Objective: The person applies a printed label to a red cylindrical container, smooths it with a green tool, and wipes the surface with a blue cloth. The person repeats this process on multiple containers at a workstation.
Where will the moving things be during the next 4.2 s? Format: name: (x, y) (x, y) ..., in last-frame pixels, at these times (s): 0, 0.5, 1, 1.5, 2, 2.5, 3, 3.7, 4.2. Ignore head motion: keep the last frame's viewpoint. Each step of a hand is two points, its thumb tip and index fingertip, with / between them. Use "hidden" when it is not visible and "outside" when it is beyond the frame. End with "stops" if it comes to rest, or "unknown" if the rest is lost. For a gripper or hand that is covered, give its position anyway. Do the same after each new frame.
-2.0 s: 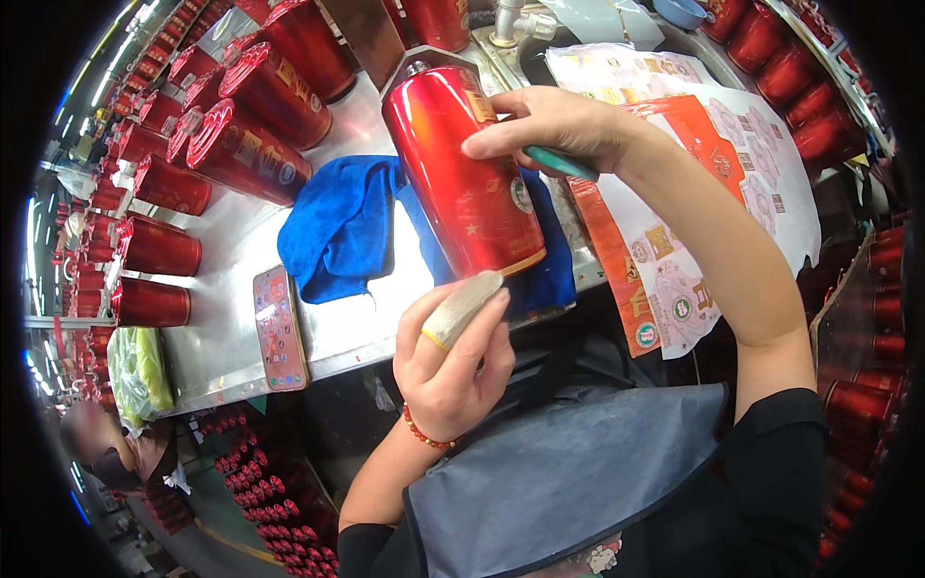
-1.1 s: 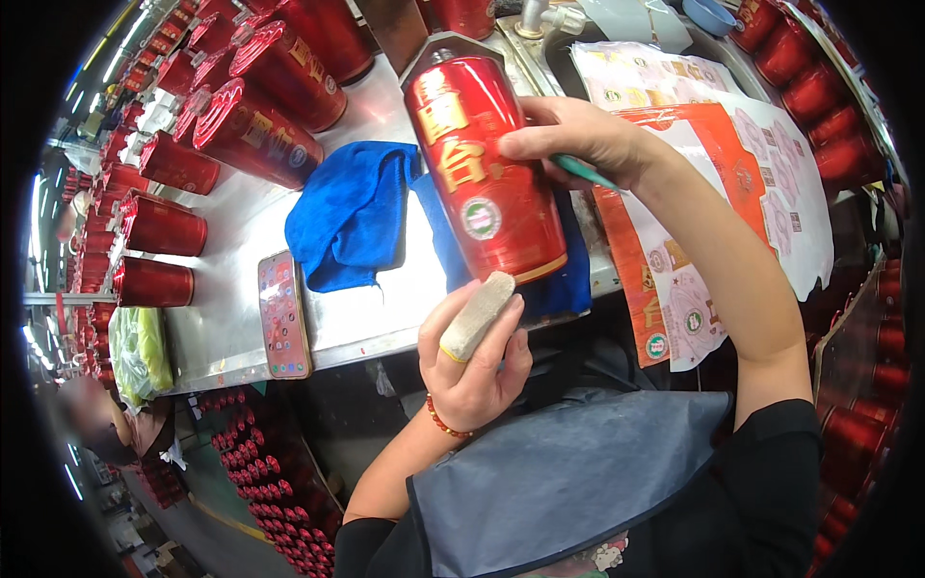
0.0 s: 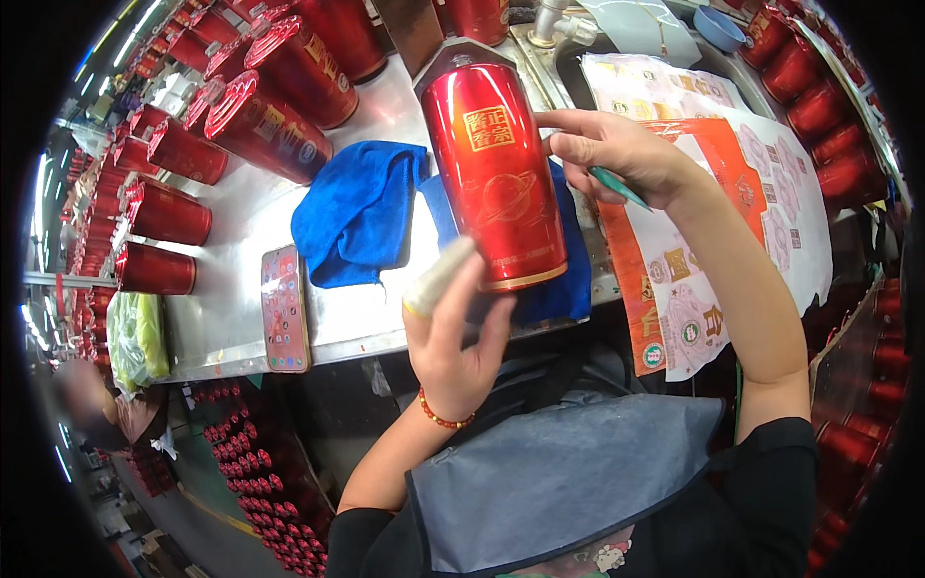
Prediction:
green plastic scraper: (617, 186) (583, 207) (627, 308) (629, 305) (631, 315) (626, 316) (639, 317) (621, 336) (630, 318)
left hand: (508, 298)/(486, 258) (530, 313)/(548, 289) (498, 274)/(454, 210) (517, 287)/(461, 209) (534, 291)/(459, 205) (543, 303)/(459, 208) (536, 302)/(447, 197) (530, 302)/(453, 200) (524, 284)/(451, 202)
right hand: (545, 149)/(523, 140) (491, 163)/(502, 126) (550, 262)/(547, 189) (556, 261)/(546, 186) (559, 272)/(554, 186) (561, 272)/(553, 191) (575, 265)/(563, 198) (556, 280)/(556, 199) (569, 251)/(549, 201)

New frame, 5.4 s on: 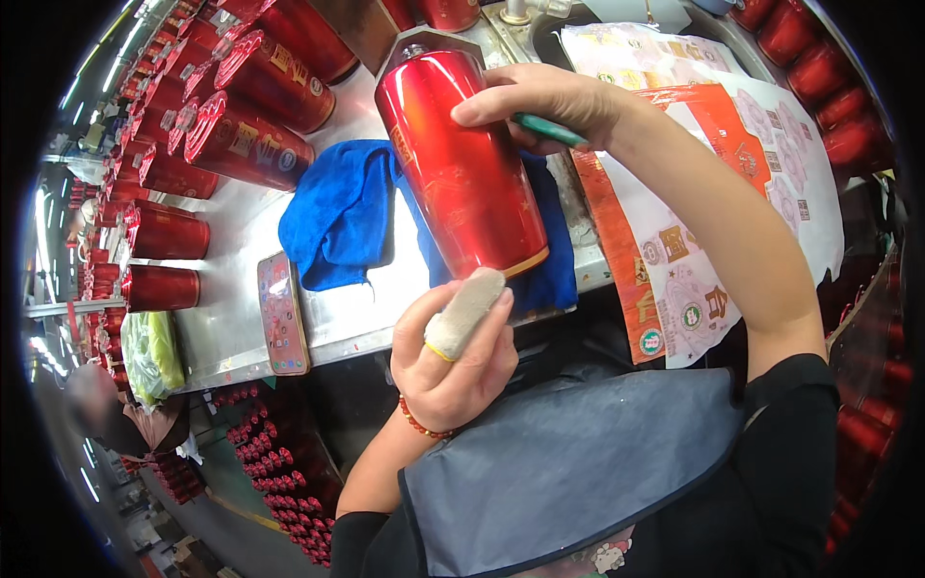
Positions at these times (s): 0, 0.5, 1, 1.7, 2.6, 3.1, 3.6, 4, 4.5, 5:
green plastic scraper: (551, 131) (553, 138) (580, 134) (575, 158) (556, 140) (575, 158) (618, 280) (615, 276) (618, 274) (591, 131)
left hand: (491, 320)/(512, 292) (509, 324)/(515, 293) (508, 273)/(496, 235) (509, 317)/(530, 295) (505, 307)/(514, 292) (464, 306)/(451, 278) (508, 277)/(439, 208) (515, 275)/(440, 206) (521, 277)/(441, 203) (489, 320)/(478, 284)
right hand: (451, 125)/(457, 111) (442, 134)/(469, 124) (484, 100)/(477, 123) (455, 130)/(475, 106) (432, 135)/(466, 107) (465, 125)/(478, 98) (524, 237)/(518, 156) (525, 237)/(517, 157) (527, 234)/(520, 158) (496, 95)/(491, 107)

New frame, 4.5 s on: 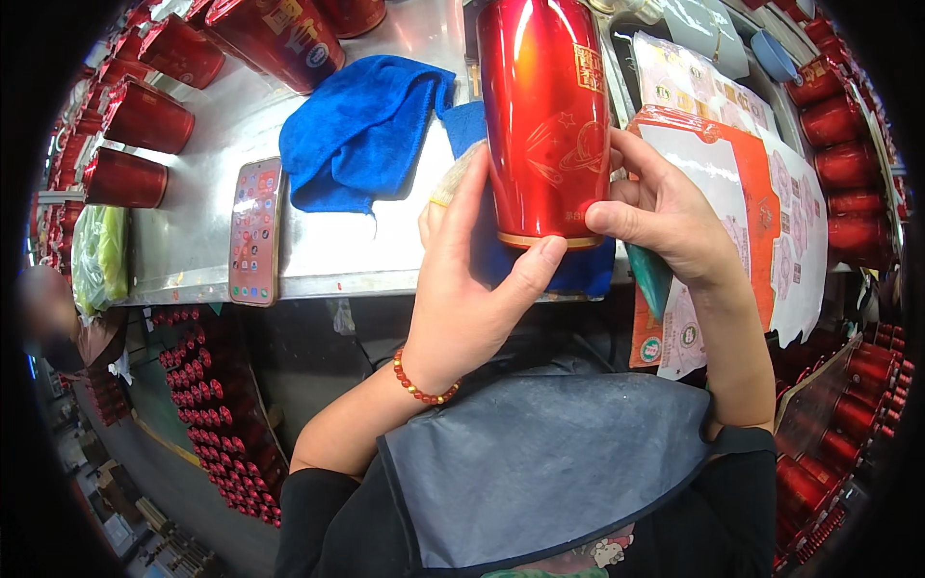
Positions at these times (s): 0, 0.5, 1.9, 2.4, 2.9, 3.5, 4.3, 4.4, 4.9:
green plastic scraper: (649, 277) (660, 136) (646, 130) (649, 119) (673, 147) (664, 129) (628, 99) (623, 82) (610, 105)
left hand: (556, 253)/(486, 151) (504, 289)/(513, 248) (497, 276)/(521, 260) (514, 284)/(544, 270) (566, 245)/(566, 167) (551, 241)/(489, 113) (572, 255)/(499, 116) stops
right hand: (583, 211)/(575, 134) (591, 66)/(561, 76) (572, 63)/(550, 80) (556, 60)/(547, 82) (633, 47)/(602, 77) (668, 134)/(657, 92) (657, 126)/(615, 69) (657, 99)/(619, 44) (648, 108)/(619, 60)

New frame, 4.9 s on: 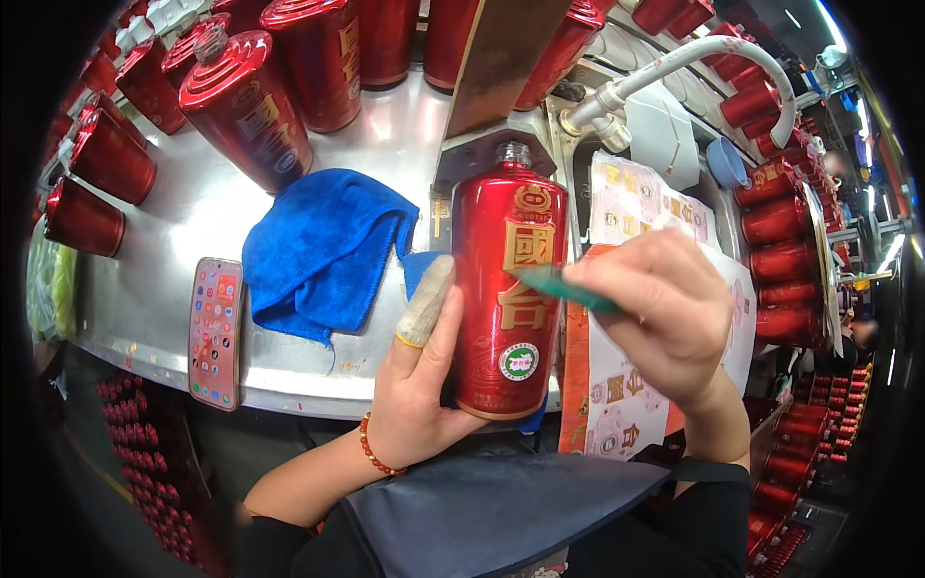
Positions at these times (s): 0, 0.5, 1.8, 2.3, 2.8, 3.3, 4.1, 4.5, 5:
red bottle with gold lettering: (509, 292) (512, 292) (517, 292) (512, 292) (514, 291) (518, 287) (505, 292) (455, 379) (800, 500)
green plastic scraper: (567, 290) (591, 257) (602, 202) (569, 227) (548, 332) (545, 353) (635, 198) (579, 359) (784, 546)
left hand: (513, 396)/(462, 283) (514, 395)/(464, 284) (518, 396)/(471, 282) (520, 397)/(468, 281) (518, 394)/(470, 279) (515, 392)/(466, 279) (517, 398)/(492, 265) (517, 507)/(502, 341) (523, 549)/(613, 444)
right hand: (599, 286)/(586, 256) (602, 272)/(585, 240) (587, 220)/(571, 176) (567, 246)/(550, 208) (584, 326)/(550, 290) (578, 346)/(548, 318) (638, 194)/(634, 147) (586, 281)/(538, 277) (832, 515)/(832, 504)

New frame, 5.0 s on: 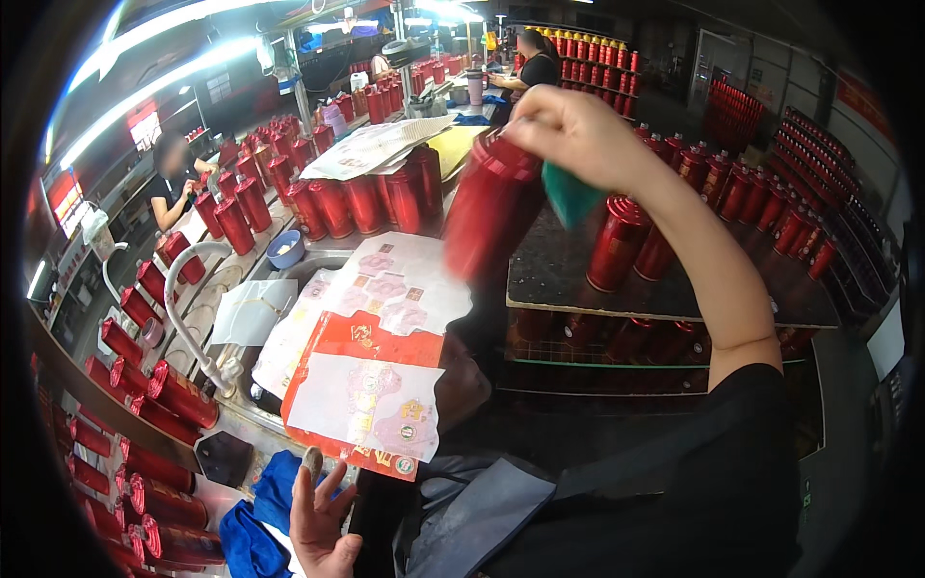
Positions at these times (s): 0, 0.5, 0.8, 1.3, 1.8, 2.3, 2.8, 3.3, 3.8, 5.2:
red bottle with gold lettering: (491, 205) (605, 204) hidden hidden hidden hidden hidden hidden hidden hidden
red bottle, initially plain: hidden hidden hidden (178, 307) (178, 307) (223, 263) (235, 326) (305, 490) (294, 491) (282, 486)
green plastic scraper: (571, 194) (623, 172) (567, 84) (223, 210) (222, 246) (258, 234) (302, 240) (306, 416) (313, 405) (376, 368)
left hand: (357, 541)/(306, 467) (317, 525)/(300, 488) (294, 522)/(282, 498) outside (349, 566)/(328, 560) (345, 567)/(324, 561) (305, 469)/(229, 429) (272, 478)/(241, 480) (258, 470)/(230, 471) (245, 474)/(227, 475)
right hand: (512, 136)/(520, 130) (603, 156)/(621, 154) (517, 76)/(531, 76) (200, 213)/(213, 211) (192, 253)/(196, 220) (232, 212)/(240, 204) (245, 256)/(246, 253) (262, 450)/(260, 450) (271, 421)/(261, 414) (351, 397)/(346, 385)

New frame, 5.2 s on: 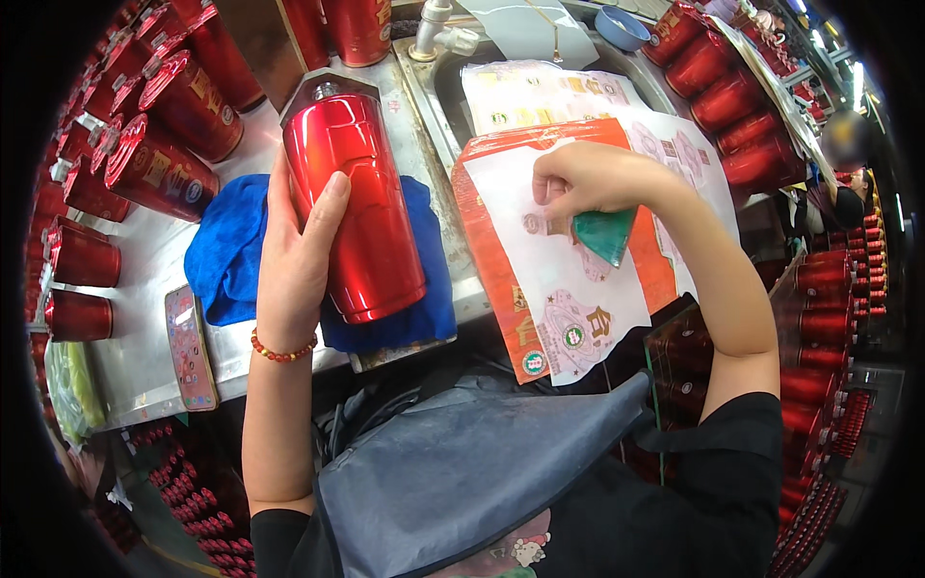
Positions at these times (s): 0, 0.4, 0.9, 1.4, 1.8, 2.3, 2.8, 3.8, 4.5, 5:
red bottle, initially plain: (354, 205) (364, 202) (376, 200) (391, 203) (384, 215) (374, 220) (371, 218) (380, 207) (384, 200) (377, 203)
green plastic scraper: (604, 233) (672, 236) (590, 357) (446, 225) (435, 219) (431, 210) (434, 199) (491, 293) (492, 285) (487, 280)
clear label with gold characters: (575, 238) (569, 196) (466, 308) (350, 214) (362, 203) (355, 195) stops
left hand: (336, 173)/(303, 140) (344, 240)/(289, 181) (426, 343)/(306, 211) (421, 373)/(310, 205) (381, 252)/(321, 193) (390, 248)/(325, 181) (384, 241)/(341, 180) (340, 220)/(330, 181) (343, 235)/(330, 190) (361, 253)/(332, 191)
right hand: (548, 219)/(552, 199) (593, 192)/(580, 190) (543, 308)/(518, 270) (377, 147)/(371, 143) (374, 145)/(372, 143) (367, 142)/(369, 133) (376, 115)/(383, 114) (404, 243)/(403, 191) (410, 236)/(404, 194) (406, 229)/(397, 191)

